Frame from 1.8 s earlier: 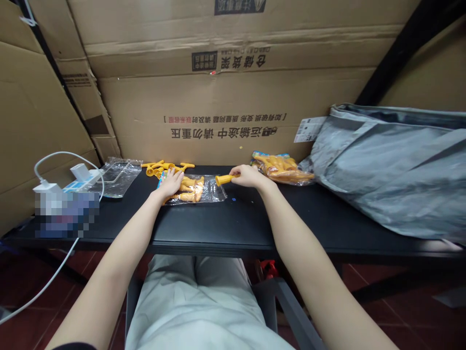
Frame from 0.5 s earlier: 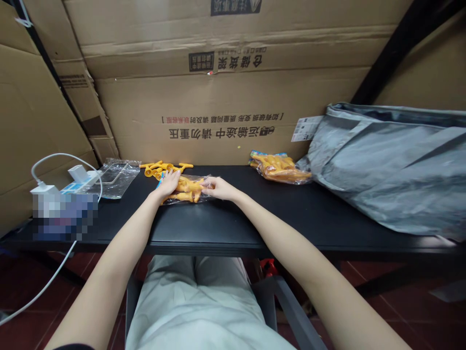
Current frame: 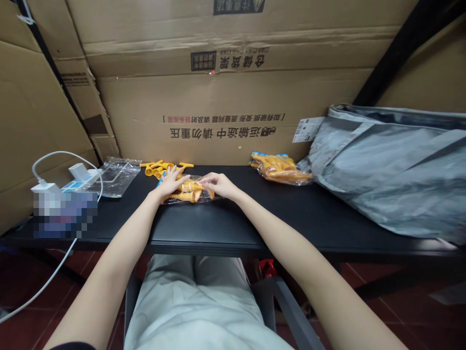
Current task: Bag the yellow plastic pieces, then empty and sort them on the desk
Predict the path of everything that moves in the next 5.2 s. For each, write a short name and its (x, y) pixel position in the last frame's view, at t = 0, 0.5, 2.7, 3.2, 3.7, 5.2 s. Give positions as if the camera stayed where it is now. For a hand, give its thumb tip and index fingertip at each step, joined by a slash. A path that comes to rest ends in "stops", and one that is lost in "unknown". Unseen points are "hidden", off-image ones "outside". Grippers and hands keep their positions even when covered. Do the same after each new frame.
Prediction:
clear plastic bag with colorful header: (188, 191) (190, 191) (186, 191) (188, 191) (195, 193) (200, 199)
left hand: (189, 176)/(184, 169) (193, 181)/(190, 181) unknown
right hand: (203, 185)/(198, 184) (204, 185)/(208, 187) (198, 194)/(193, 187) (208, 178)/(203, 182) (214, 180)/(219, 184) (213, 177)/(218, 179)

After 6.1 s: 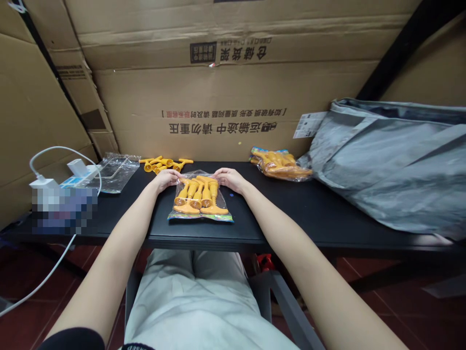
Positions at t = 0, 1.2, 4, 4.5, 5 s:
clear plastic bag with colorful header: (199, 197) (197, 200) (276, 157) stops
left hand: (180, 180)/(181, 176) (177, 180)/(181, 181) (174, 170)/(180, 171) (151, 170)/(136, 167) (145, 178)/(140, 174)
right hand: (215, 177)/(216, 175) (207, 181)/(212, 180) (276, 151)/(277, 149) (235, 162)/(232, 154) (226, 174)/(221, 167)

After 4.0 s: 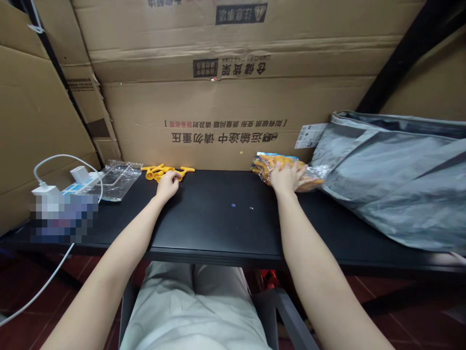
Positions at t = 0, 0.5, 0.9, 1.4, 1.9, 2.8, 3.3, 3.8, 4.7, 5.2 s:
clear plastic bag with colorful header: (119, 181) (119, 181) (119, 184) (120, 184) (124, 181) (153, 180) (163, 178) (146, 184) (157, 183) (161, 181)
left hand: (175, 178)/(181, 179) (152, 178)/(138, 174) (146, 186)/(142, 182) (152, 182)/(146, 179) (159, 179)/(153, 170) (185, 185)/(185, 171) (191, 188)/(196, 173) (174, 182)/(167, 179) (177, 186)/(178, 181) (183, 187)/(179, 188)
right hand: (278, 162)/(279, 159) (237, 172)/(233, 164) (228, 183)/(223, 176) (227, 184)/(221, 179) (225, 186)/(221, 182) (225, 185)/(220, 177) (212, 182)/(208, 170) (199, 187)/(191, 178) (212, 182)/(212, 176) (211, 181)/(211, 175)

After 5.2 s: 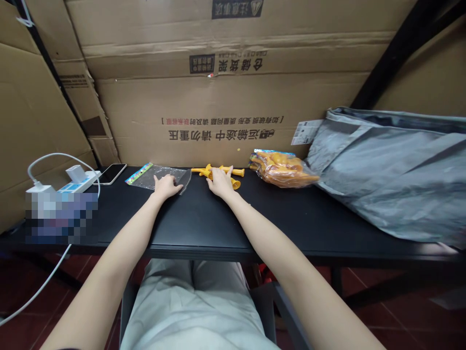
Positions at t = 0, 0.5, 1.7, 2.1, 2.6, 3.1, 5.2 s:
clear plastic bag with colorful header: (159, 179) (159, 177) (172, 179) (177, 178) (179, 180) (185, 182) (178, 183)
yellow plastic horn piece: (202, 171) (193, 181) (186, 186) (187, 185) (185, 186) (184, 187) (168, 189)
left hand: (181, 185)/(177, 186) (176, 185)/(175, 186) (148, 178)/(142, 172) (156, 180)/(154, 174) (156, 180)/(155, 173) (163, 184)/(165, 177) (165, 181)/(169, 178)
right hand: (209, 179)/(209, 173) (206, 186)/(200, 177) (196, 191)/(194, 185) (196, 188)/(195, 182) (192, 192)/(190, 184) (192, 195)/(192, 187) (216, 182)/(217, 177)

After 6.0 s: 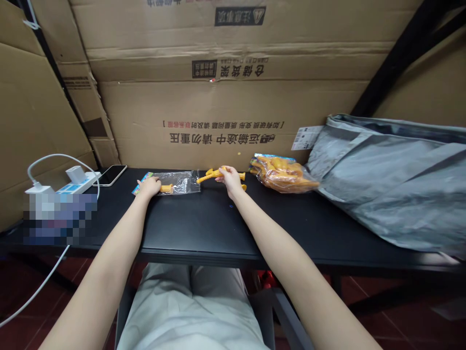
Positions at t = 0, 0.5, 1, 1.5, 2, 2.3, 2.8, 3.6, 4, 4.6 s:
clear plastic bag with colorful header: (170, 183) (179, 188) (187, 191) (190, 192) (190, 192) (187, 191) (178, 183) stops
yellow plastic horn piece: (165, 189) (172, 193) (181, 196) (185, 198) (185, 198) (183, 196) (173, 191) stops
yellow plastic horn piece: (210, 176) (197, 183) (190, 188) (193, 186) (192, 184) (189, 183) (176, 179) stops
yellow plastic horn piece: (233, 184) (233, 184) (233, 184) (233, 184) (233, 184) (233, 184) (230, 181) (219, 186) (216, 180) (210, 182)
left hand: (159, 182)/(162, 180) (169, 183)/(173, 180) (180, 185)/(182, 181) (184, 186)/(187, 181) (184, 186)/(186, 181) (181, 185)/(183, 180) (168, 181)/(171, 177) stops
right hand: (218, 168)/(220, 167) (203, 186)/(204, 181) (197, 194)/(199, 191) (196, 193)/(198, 187) (195, 191)/(197, 182) (201, 187)/(198, 182) (227, 184)/(224, 183) (220, 186)/(217, 183) stops

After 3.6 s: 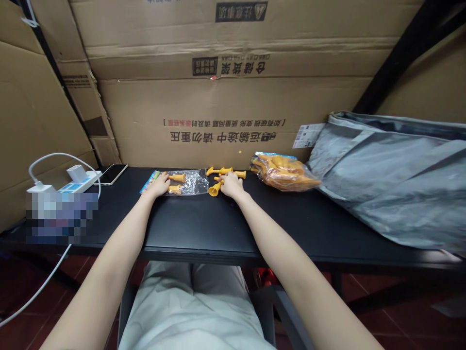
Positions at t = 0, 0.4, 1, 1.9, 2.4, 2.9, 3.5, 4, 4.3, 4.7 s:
clear plastic bag with colorful header: (178, 183) (179, 184) (179, 184) (185, 187) (186, 188) (184, 188) (190, 188) stops
yellow plastic horn piece: (174, 190) (175, 190) (175, 190) (179, 195) (181, 196) (181, 195) (181, 195) (182, 198) stops
yellow plastic horn piece: (177, 178) (178, 178) (178, 179) (184, 183) (186, 183) (185, 185) (182, 184) (186, 186) stops
yellow plastic horn piece: (220, 185) (217, 179) (211, 181) (206, 181) (203, 181) (192, 180) (188, 181) (191, 182) stops
left hand: (169, 180)/(171, 177) (170, 180)/(171, 177) (170, 180)/(171, 177) (177, 179)/(179, 182) (180, 179)/(181, 184) (178, 175)/(181, 176) (173, 174)/(174, 177) (176, 174)/(178, 176) (180, 182)/(182, 183) (182, 183)/(182, 188)
right hand: (221, 184)/(217, 182) (224, 182)/(221, 181) (220, 181)/(219, 180) (216, 184)/(214, 184) (214, 184)/(212, 182) (205, 188)/(202, 184) (205, 186)/(200, 185) (205, 187)/(205, 189) (205, 186)/(204, 190) (219, 176)/(214, 175)

